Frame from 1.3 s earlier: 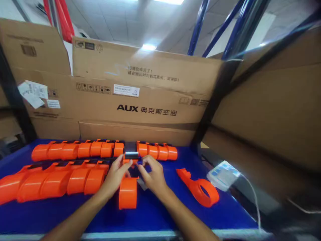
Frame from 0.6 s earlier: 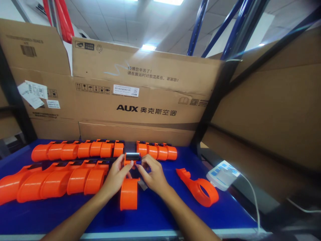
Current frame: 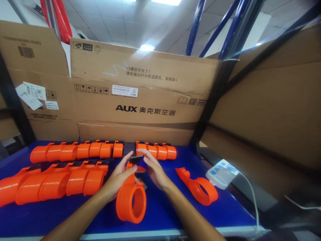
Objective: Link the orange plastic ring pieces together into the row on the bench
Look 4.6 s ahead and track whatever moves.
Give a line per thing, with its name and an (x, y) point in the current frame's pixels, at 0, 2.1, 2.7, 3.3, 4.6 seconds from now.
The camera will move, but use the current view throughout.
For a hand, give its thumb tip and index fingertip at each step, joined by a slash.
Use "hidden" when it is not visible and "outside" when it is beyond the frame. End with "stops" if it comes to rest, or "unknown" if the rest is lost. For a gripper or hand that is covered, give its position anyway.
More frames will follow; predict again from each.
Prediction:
orange tape dispenser with dark tip: (131, 194) (122, 185) (129, 182) (139, 183) (140, 170)
left hand: (138, 166)/(134, 151) (114, 152)/(126, 150) (118, 152)/(128, 151) (127, 157)/(132, 155) (131, 160)/(130, 153)

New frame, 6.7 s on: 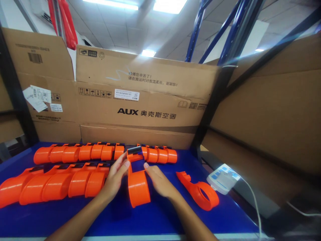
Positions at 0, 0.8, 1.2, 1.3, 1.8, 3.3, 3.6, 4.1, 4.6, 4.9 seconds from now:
orange tape dispenser with dark tip: (138, 181) (140, 162) (181, 143) (187, 149) (183, 158) (182, 164) stops
orange tape dispenser: (200, 191) (200, 191) (200, 191) (200, 191) (200, 191) (164, 180) (137, 176) (128, 175) (130, 177) (133, 182)
left hand: (128, 160)/(129, 151) (126, 157)/(126, 152) (130, 161)/(130, 154) (130, 162)/(130, 154) (132, 162)/(131, 155) (144, 178)/(147, 175) (134, 163)/(136, 159) (126, 157)/(127, 166) (128, 158)/(131, 167) (133, 163)/(137, 159)
right hand: (145, 164)/(141, 175) (146, 172)/(146, 153) (181, 151)/(185, 137) (186, 155)/(190, 143) (185, 166)/(184, 155) (172, 175)/(168, 174) (139, 176)/(136, 173) (145, 182)/(146, 182) (144, 163)/(144, 164) (141, 161)/(141, 161)

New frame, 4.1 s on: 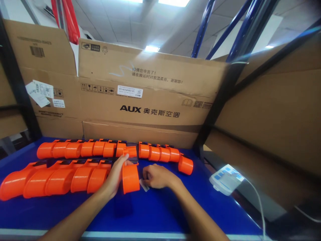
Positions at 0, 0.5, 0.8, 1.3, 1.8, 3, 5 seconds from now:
orange tape dispenser: (130, 173) (133, 175) (135, 180) (131, 179) (133, 179) (128, 182) (134, 194)
small metal blade: (144, 185) hidden hidden hidden (148, 152) (144, 153) (142, 156)
left hand: (129, 154)/(129, 164) (131, 156)/(133, 165) (135, 161)/(139, 157) (133, 158)/(138, 156) (133, 157)/(138, 161) (132, 157)/(136, 164) (136, 163)/(138, 162)
right hand: (147, 180)/(148, 180) (147, 162)/(146, 163) (143, 159)/(143, 159) (141, 160)/(140, 157) (150, 153)/(150, 152) (150, 154)/(147, 153) (132, 162)/(133, 161)

